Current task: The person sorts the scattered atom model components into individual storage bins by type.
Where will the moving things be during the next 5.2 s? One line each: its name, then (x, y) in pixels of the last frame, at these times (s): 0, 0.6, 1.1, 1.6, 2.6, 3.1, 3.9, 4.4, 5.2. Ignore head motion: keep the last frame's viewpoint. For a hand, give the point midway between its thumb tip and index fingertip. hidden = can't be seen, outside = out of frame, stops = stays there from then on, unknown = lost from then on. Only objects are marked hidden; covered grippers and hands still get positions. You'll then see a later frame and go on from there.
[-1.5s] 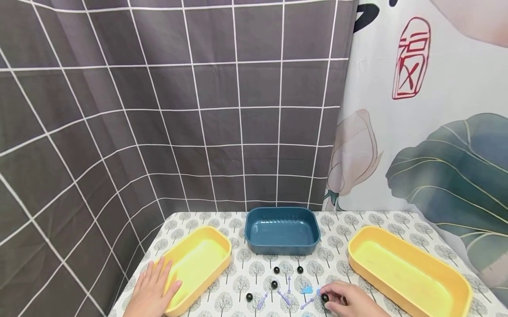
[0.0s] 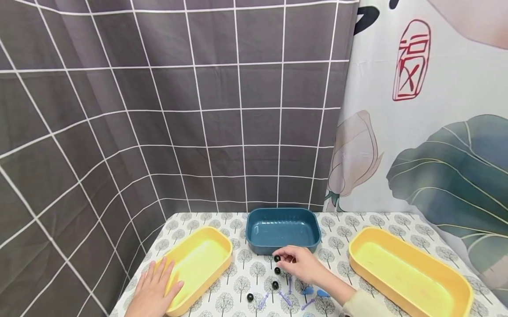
black ball: (277, 258) (264, 252) (251, 248) (241, 244) (215, 237) (210, 234) (203, 230) (195, 261) (195, 261)
right hand: (278, 262) (264, 255) (253, 251) (243, 247) (219, 241) (213, 239) (209, 236) (215, 231) (237, 230)

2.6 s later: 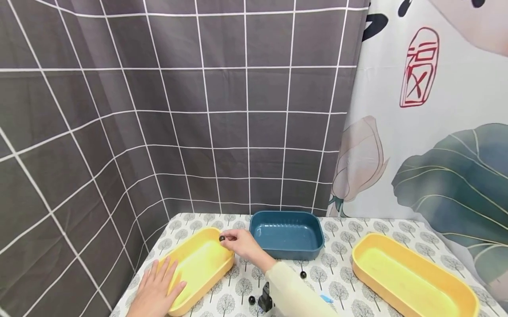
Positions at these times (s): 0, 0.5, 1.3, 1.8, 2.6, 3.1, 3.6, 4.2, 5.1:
black ball: (222, 238) (219, 234) (211, 229) (206, 260) stops
right hand: (222, 242) (217, 239) (213, 236) (218, 232) (240, 231) (258, 237) (283, 250) (306, 263) (307, 276)

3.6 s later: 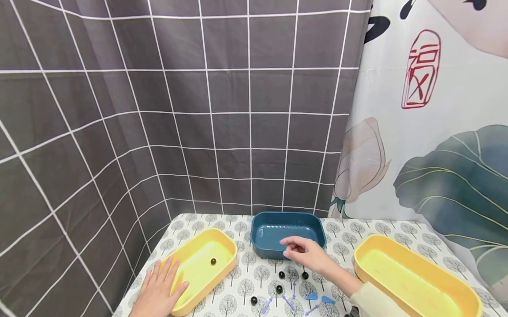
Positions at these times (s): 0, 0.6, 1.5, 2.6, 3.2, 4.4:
black ball: (305, 276) (305, 276) (305, 276) (305, 274) (301, 268) (257, 244)
right hand: (285, 250) (308, 263) (309, 277) (307, 281) (304, 275) (257, 249)

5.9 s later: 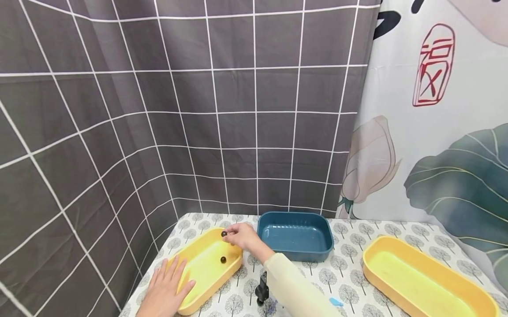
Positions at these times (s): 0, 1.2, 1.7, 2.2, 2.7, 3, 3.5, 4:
black ball: (224, 233) (199, 260) stops
right hand: (225, 239) (247, 239) (268, 246) (284, 257) (290, 269) (291, 274) (290, 278) (290, 282)

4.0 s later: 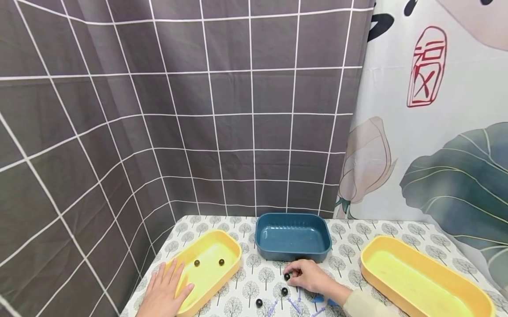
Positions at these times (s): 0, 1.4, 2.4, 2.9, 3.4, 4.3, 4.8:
black ball: (287, 276) (272, 255) (244, 242) (229, 241) (222, 237) (216, 265) (216, 265)
right hand: (289, 283) (274, 259) (247, 247) (231, 244) (224, 239) (243, 244) (255, 254)

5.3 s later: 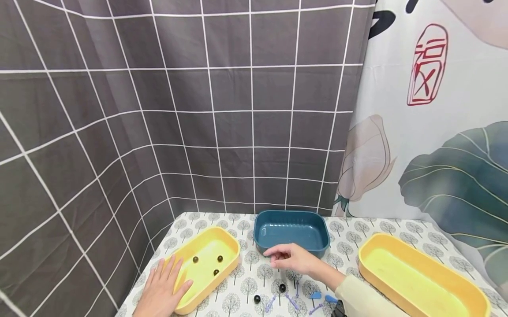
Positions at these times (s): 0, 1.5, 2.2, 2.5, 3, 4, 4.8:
black ball: (283, 288) (283, 288) (283, 286) (282, 280) (283, 261) (274, 249) (250, 246)
right hand: (271, 262) (285, 286) (287, 288) (287, 283) (287, 267) (277, 253) (252, 250)

